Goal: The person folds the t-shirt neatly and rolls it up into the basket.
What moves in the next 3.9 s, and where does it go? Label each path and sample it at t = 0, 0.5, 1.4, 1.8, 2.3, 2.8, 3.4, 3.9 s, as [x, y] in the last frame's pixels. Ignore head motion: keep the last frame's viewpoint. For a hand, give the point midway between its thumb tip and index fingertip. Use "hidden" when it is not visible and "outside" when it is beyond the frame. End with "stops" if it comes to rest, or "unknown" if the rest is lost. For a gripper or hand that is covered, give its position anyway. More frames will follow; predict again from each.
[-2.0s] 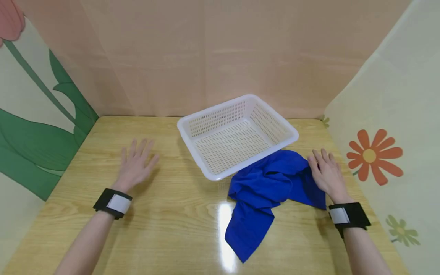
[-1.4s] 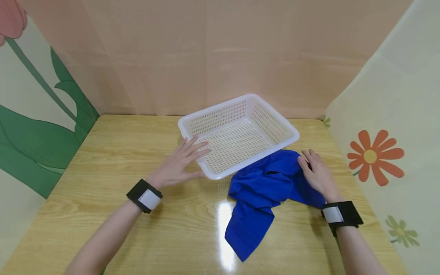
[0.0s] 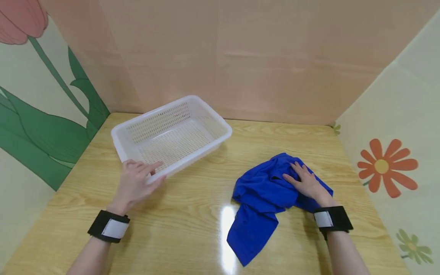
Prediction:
white plastic basket: [170, 139] [138, 136] [104, 133] stops
blue t-shirt: [270, 195] [270, 195] [270, 195] [270, 195] [270, 195] [262, 187] [238, 152] [243, 163]
left hand: [176, 170] [157, 163] [134, 147] [145, 148] [241, 217] [237, 206] [161, 110] [197, 181]

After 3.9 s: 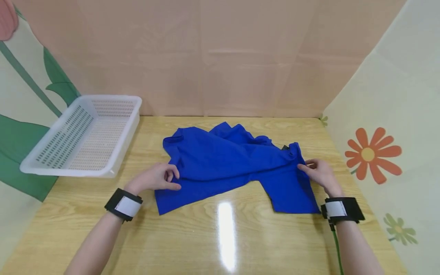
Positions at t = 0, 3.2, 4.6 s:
blue t-shirt: [234, 162] [233, 158] [233, 180]
left hand: [190, 182] [157, 180] [190, 147]

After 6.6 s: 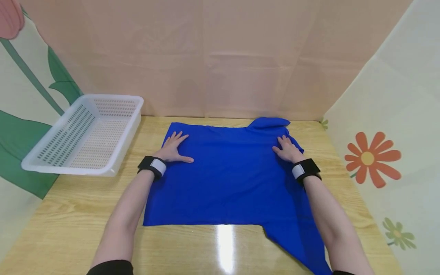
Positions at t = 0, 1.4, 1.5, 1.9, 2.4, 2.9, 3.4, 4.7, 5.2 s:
left hand: [201, 147] [172, 222] [170, 220] [168, 215] [172, 207] [169, 209] [168, 201] [163, 215] [159, 220]
right hand: [287, 141] [319, 219] [322, 220] [330, 218] [329, 223] [326, 219] [324, 220] [332, 221] [337, 222]

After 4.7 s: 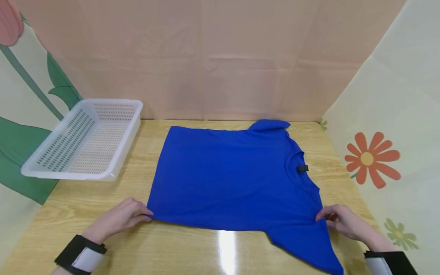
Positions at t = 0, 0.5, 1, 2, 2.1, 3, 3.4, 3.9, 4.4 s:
blue t-shirt: [237, 181] [237, 186] [237, 185] [234, 172] stops
left hand: [163, 219] [160, 224] [158, 218] [163, 183] [164, 181] [168, 175] [169, 176] [175, 193] [176, 193]
right hand: [333, 223] [338, 223] [339, 216] [329, 189] [328, 188] [323, 185] [325, 185] [328, 217] [322, 220]

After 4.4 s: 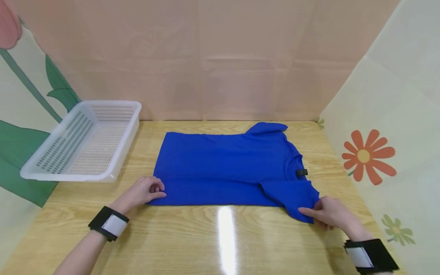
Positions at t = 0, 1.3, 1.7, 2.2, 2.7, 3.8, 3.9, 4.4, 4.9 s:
left hand: [176, 193] [176, 193] [176, 192] [185, 177] [191, 170] [185, 171] [183, 165] [178, 142] [177, 141]
right hand: [320, 218] [301, 155] [314, 158] [308, 169] [291, 171] [294, 175] [295, 167] [299, 138] [294, 142]

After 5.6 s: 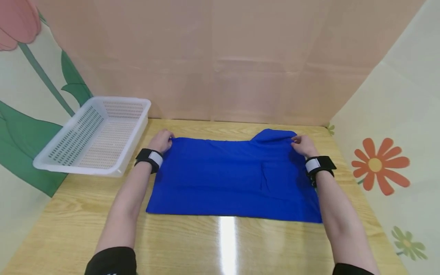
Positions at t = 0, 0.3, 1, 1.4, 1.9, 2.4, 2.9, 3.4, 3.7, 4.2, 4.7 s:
left hand: [184, 139] [185, 139] [179, 136] [177, 135] [175, 142] [173, 157] [173, 170] [191, 168] stops
right hand: [303, 141] [301, 143] [304, 135] [306, 133] [311, 140] [315, 156] [316, 164] [305, 150] [299, 141] [299, 190] [315, 164]

